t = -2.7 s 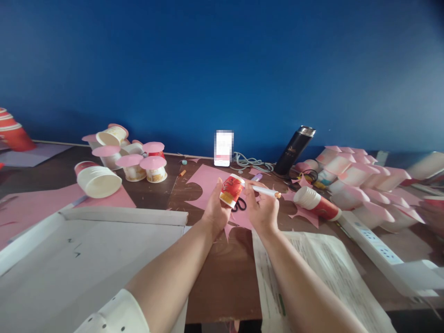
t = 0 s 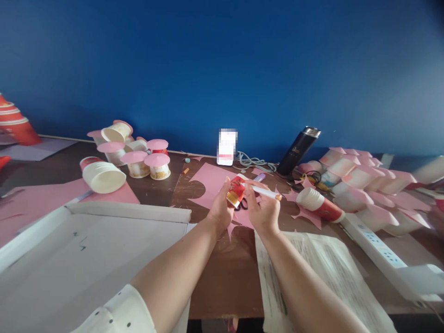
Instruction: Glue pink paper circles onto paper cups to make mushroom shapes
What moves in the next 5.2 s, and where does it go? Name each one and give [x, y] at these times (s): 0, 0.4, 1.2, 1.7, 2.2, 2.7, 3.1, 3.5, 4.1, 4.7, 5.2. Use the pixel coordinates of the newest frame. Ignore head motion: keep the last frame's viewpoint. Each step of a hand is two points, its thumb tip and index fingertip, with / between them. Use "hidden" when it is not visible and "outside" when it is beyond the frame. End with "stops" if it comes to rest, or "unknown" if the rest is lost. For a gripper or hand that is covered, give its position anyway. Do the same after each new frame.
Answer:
right hand: [248, 187]/[244, 183] [249, 187]/[244, 184] [249, 186]/[245, 184] [249, 186]/[245, 183] [253, 186]/[247, 182] [255, 185]/[253, 179] [254, 185]/[250, 180] [253, 185]/[249, 180] stops

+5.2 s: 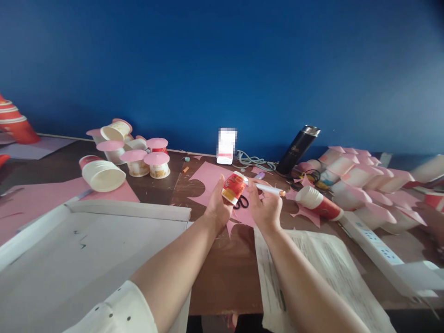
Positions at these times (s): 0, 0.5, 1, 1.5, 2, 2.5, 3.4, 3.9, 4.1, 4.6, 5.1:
white pen with orange end: [268, 189] [271, 189] [270, 188] [269, 189] [267, 189] [267, 189] [262, 187] [258, 187] [259, 187] [256, 185] [272, 192]
left hand: [222, 175]/[232, 178] [223, 175]/[233, 177] [226, 176]/[234, 177] [226, 175]/[235, 177] [226, 176]/[235, 177] [226, 175]/[235, 177] [220, 174]/[239, 176] [230, 175]/[244, 176] [248, 186]/[250, 180] [239, 182]/[242, 179] [234, 182]/[233, 180]
right hand: [252, 184]/[247, 181] [255, 183]/[251, 180] [255, 183]/[250, 179] [253, 183]/[249, 180] [252, 184]/[246, 182] [250, 184]/[246, 184] [253, 180]/[254, 175] [248, 180]/[247, 176] [250, 181]/[246, 175] [249, 181]/[250, 174] [255, 185]/[252, 177]

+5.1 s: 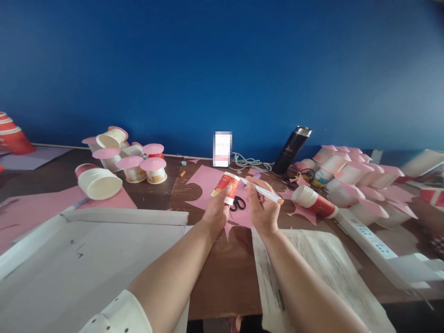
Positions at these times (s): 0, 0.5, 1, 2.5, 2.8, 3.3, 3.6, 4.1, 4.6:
white pen with orange end: [266, 192] [260, 192] [260, 192] [261, 192] [261, 193] [260, 192] [260, 191] stops

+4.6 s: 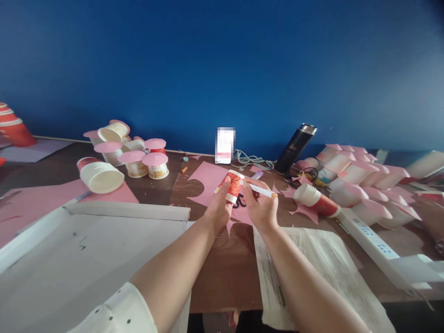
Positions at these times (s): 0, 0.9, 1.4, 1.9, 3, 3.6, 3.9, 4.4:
white pen with orange end: [259, 190] [257, 190] [268, 191] [263, 185] [268, 187] stops
left hand: [229, 178]/[234, 178] [227, 178]/[231, 177] [227, 180]/[230, 179] [228, 177]/[235, 178] [242, 185]/[238, 183] [244, 187]/[241, 181] stops
right hand: [246, 185]/[244, 180] [244, 186]/[240, 184] [251, 184]/[247, 178] [258, 176]/[255, 174] [254, 183]/[251, 175] stops

